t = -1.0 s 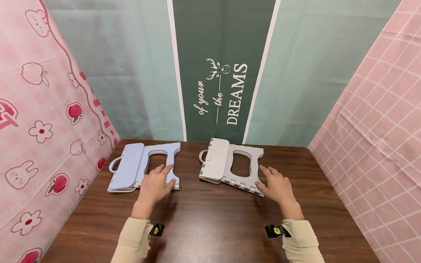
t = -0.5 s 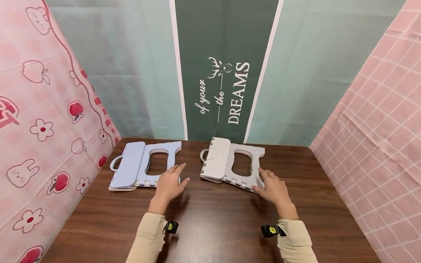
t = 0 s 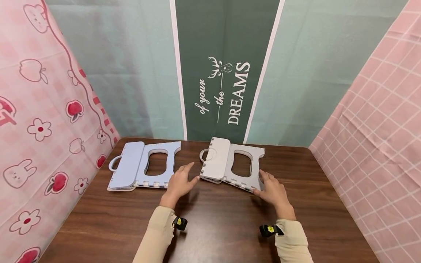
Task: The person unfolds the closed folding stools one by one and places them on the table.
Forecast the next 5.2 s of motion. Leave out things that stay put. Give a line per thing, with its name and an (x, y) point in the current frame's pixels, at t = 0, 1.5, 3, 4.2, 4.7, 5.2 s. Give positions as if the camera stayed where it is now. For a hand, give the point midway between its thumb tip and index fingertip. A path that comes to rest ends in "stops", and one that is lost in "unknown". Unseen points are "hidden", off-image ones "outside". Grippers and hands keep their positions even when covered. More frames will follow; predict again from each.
left hand: (200, 171) (205, 172) (207, 176) (205, 175) (204, 172) (204, 168)
right hand: (263, 182) (263, 188) (263, 190) (259, 193) (257, 195) (254, 196)

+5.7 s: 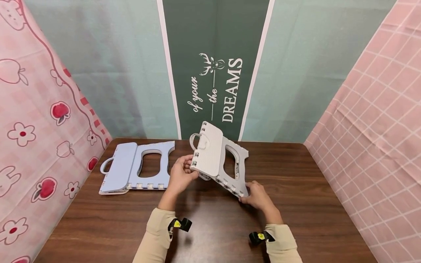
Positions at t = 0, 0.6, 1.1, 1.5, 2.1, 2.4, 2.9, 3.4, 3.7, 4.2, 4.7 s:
left hand: (198, 166) (203, 163) (204, 161) (206, 160) (211, 159) (214, 159) (219, 159) (222, 160) (226, 160) (230, 161) (232, 161)
right hand: (247, 195) (248, 195) (245, 196) (243, 196) (239, 198) (237, 198) (234, 199) (231, 198) (231, 200) stops

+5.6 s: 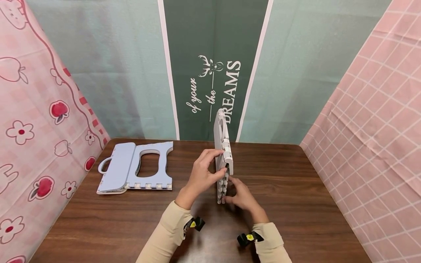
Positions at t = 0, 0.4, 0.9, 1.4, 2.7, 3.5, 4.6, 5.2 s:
left hand: (229, 161) (229, 161) (230, 161) (228, 164) (223, 179) stops
right hand: (228, 189) (226, 190) (227, 191) (228, 192) (228, 192) (228, 192) (236, 191) (240, 190)

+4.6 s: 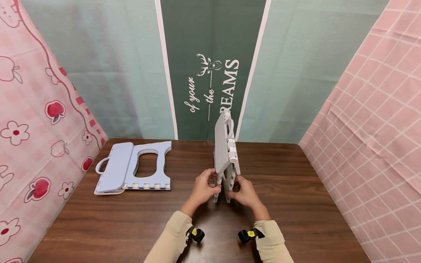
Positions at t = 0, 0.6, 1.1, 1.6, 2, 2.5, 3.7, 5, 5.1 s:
white folding stool: (226, 155) (227, 155) (229, 155) (231, 155) (232, 155) (233, 156) (235, 156) stops
left hand: (223, 182) (223, 181) (222, 182) (222, 181) (223, 182) (222, 181) (222, 180) (223, 172) (223, 171)
right hand: (234, 191) (239, 190) (243, 188) (246, 188) (248, 188) (249, 188) (255, 188) (258, 182) (260, 181)

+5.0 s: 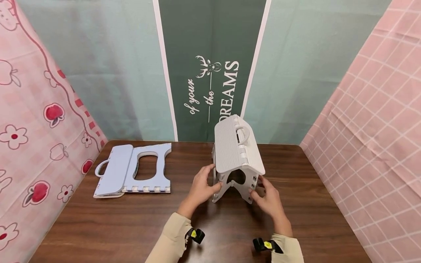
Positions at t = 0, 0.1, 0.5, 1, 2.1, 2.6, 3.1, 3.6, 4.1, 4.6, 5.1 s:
left hand: (223, 175) (223, 174) (225, 169) (230, 165) (240, 163) (240, 163) (240, 164) stops
right hand: (259, 185) (261, 183) (265, 178) (265, 169) (252, 160) (251, 160) (251, 162) (251, 164) stops

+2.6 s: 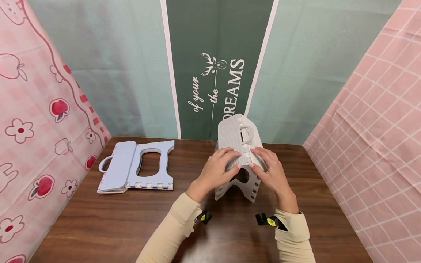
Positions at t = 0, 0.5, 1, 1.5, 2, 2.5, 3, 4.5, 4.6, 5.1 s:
right hand: (256, 159) (256, 160) (256, 163) (256, 163) (258, 164) (257, 164) (258, 165) (225, 174) (222, 173) (207, 172)

